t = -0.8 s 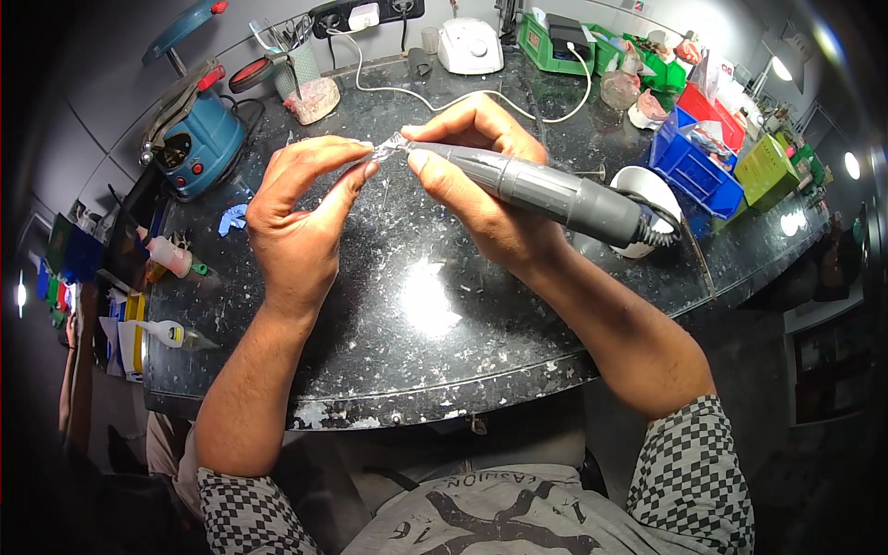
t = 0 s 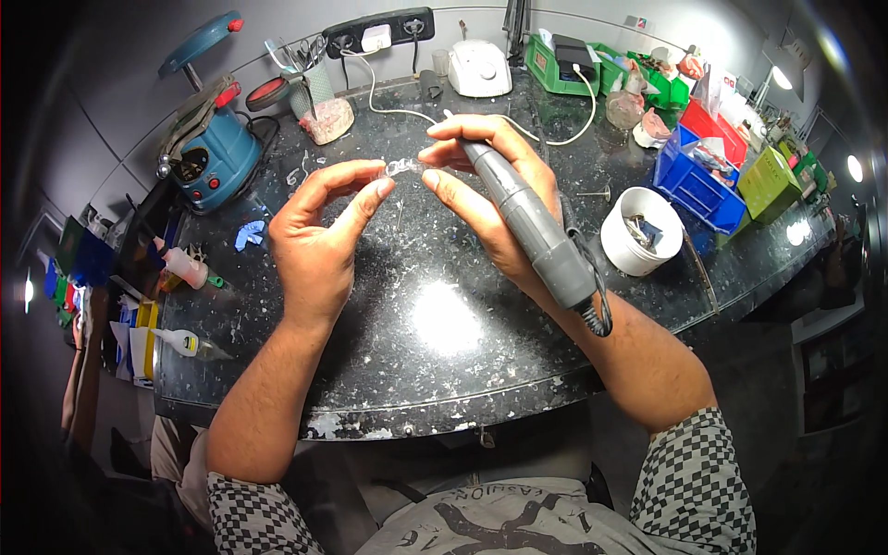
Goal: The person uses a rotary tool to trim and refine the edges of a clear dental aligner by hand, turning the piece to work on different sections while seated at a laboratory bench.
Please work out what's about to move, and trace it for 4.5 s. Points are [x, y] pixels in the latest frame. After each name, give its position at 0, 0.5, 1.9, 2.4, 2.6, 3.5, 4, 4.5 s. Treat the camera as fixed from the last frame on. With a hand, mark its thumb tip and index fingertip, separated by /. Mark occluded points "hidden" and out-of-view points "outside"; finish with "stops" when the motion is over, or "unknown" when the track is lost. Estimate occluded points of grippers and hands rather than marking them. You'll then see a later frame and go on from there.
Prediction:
clear dental aligner: [404, 166] [397, 155] [408, 164] [415, 162] [424, 172] [411, 180] [412, 167] [410, 157]
grey rotary tool handpiece: [531, 226] [521, 243] [534, 212] [539, 198] [545, 187] [524, 223] [534, 213] [543, 183]
left hand: [382, 193]/[376, 168] [398, 195]/[382, 153] [380, 187]/[408, 159] [403, 204]/[407, 170] [415, 222]/[417, 181] [395, 198]/[391, 176] [395, 193]/[390, 186] [380, 180]/[391, 190]
right hand: [433, 178]/[439, 135] [424, 192]/[435, 147] [444, 167]/[451, 140] [444, 158]/[446, 136] [441, 165]/[447, 136] [424, 196]/[429, 152] [436, 174]/[441, 137] [450, 158]/[449, 134]

